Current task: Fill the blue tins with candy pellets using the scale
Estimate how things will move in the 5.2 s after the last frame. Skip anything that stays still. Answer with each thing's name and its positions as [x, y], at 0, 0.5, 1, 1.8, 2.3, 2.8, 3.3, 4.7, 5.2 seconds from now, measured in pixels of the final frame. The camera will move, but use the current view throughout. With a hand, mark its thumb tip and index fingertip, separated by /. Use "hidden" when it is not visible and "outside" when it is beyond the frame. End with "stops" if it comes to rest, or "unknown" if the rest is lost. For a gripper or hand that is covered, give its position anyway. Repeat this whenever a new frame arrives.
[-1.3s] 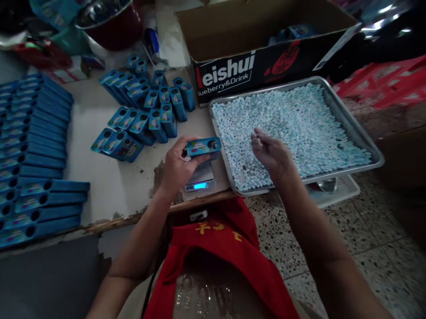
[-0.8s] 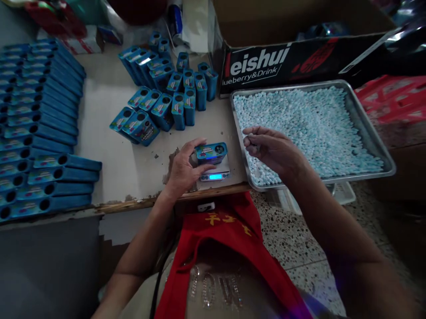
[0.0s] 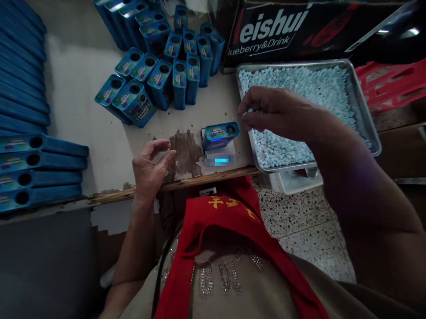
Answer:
blue candy tin: [220, 136] [220, 136] [210, 119] [43, 142] [40, 134] [37, 126] stops
blue candy tin: [135, 103] [135, 103] [135, 103] [163, 120] [223, 131] [223, 131] [223, 131] [280, 91] [261, 96]
left hand: [175, 152]/[169, 144] [183, 153]/[178, 144] [211, 130]/[213, 111] [78, 139]/[60, 134] [105, 141]/[97, 130] [160, 131]/[160, 126] [163, 146]/[165, 137] [273, 100]/[282, 103] [256, 107]/[245, 89]
right hand: [243, 121]/[239, 118] [236, 122]/[236, 121] [250, 111]/[249, 108] [175, 117]/[181, 121] [249, 127]/[251, 121] [257, 132]/[252, 120] [290, 108]/[290, 115] [271, 92]/[265, 105] [265, 102]/[262, 102]

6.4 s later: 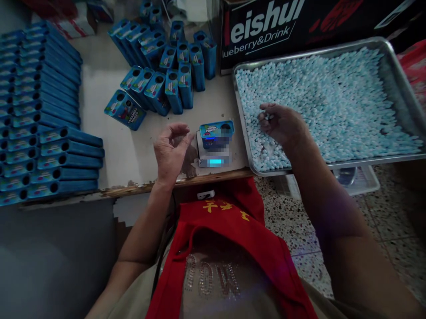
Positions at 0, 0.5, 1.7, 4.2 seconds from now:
blue candy tin: [216, 135] [216, 135] [64, 81] hidden
left hand: [195, 134]/[187, 129] [206, 137]/[194, 125] [85, 85]/[36, 59] outside
right hand: [261, 110]/[263, 108] [259, 99]/[263, 105] [205, 112]/[201, 115] unknown

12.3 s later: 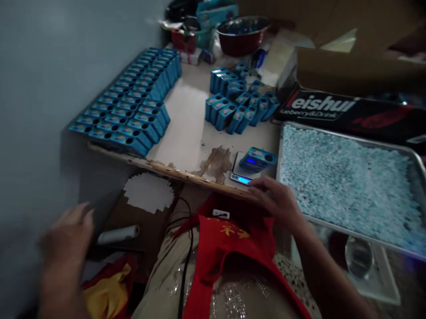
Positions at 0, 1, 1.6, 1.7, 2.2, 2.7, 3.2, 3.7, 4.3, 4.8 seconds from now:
blue candy tin: [258, 160] [258, 160] [300, 139] [304, 146] [287, 131] [256, 153] [266, 152] [266, 152] [266, 152] [212, 129]
left hand: [96, 213]/[107, 204] [251, 163]/[248, 142] [308, 133]/[316, 141] [313, 135]/[322, 142] [290, 141]/[284, 125] [258, 161]/[248, 144] [246, 146]/[243, 137] [248, 146]/[246, 137] [250, 159]/[250, 139] [210, 134]/[213, 120]

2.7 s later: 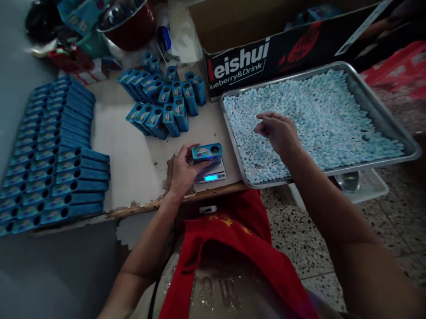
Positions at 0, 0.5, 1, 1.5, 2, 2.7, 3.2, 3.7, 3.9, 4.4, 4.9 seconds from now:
blue candy tin: [207, 154] [207, 156] [207, 156] [207, 156] [147, 157] [82, 147] stops
blue candy tin: [136, 116] [136, 116] [136, 116] [136, 116] [136, 116] [139, 124] [105, 142] [205, 159] stops
left hand: [212, 162]/[197, 148] [190, 157]/[182, 149] [190, 156]/[183, 149] [204, 164]/[191, 146] [153, 159]/[145, 146] [147, 141]/[138, 116] [122, 139]/[97, 125] [198, 169]/[198, 148] [172, 172]/[166, 158] [166, 180]/[162, 170] [175, 184]/[175, 175]
right hand: [259, 117]/[259, 118] [263, 119]/[266, 121] [259, 127]/[263, 125] [254, 126]/[259, 125] [249, 141]/[250, 133] [247, 142]/[248, 140] [253, 127]/[255, 121] [242, 145]/[236, 139] [256, 146]/[256, 146] [269, 141]/[272, 137] [224, 153]/[228, 148]

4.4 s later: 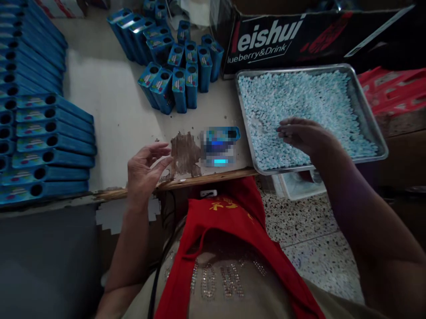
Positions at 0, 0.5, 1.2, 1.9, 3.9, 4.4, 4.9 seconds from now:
blue candy tin: [222, 138] [222, 138] [222, 138] [222, 138] [71, 100] hidden hidden
blue candy tin: [179, 90] [179, 90] [179, 90] [179, 90] [186, 119] [216, 135] [218, 137]
left hand: [173, 158]/[167, 146] [183, 163]/[182, 154] [189, 161]/[186, 154] [211, 147]/[208, 127] [98, 92]/[68, 93] [104, 88]/[73, 81] [158, 132]/[155, 116]
right hand: [277, 130]/[282, 126] [241, 134]/[246, 129] [226, 125]/[225, 123] [238, 102]/[242, 108] [192, 116]/[195, 117] [226, 131]/[228, 130] [270, 125]/[272, 123]

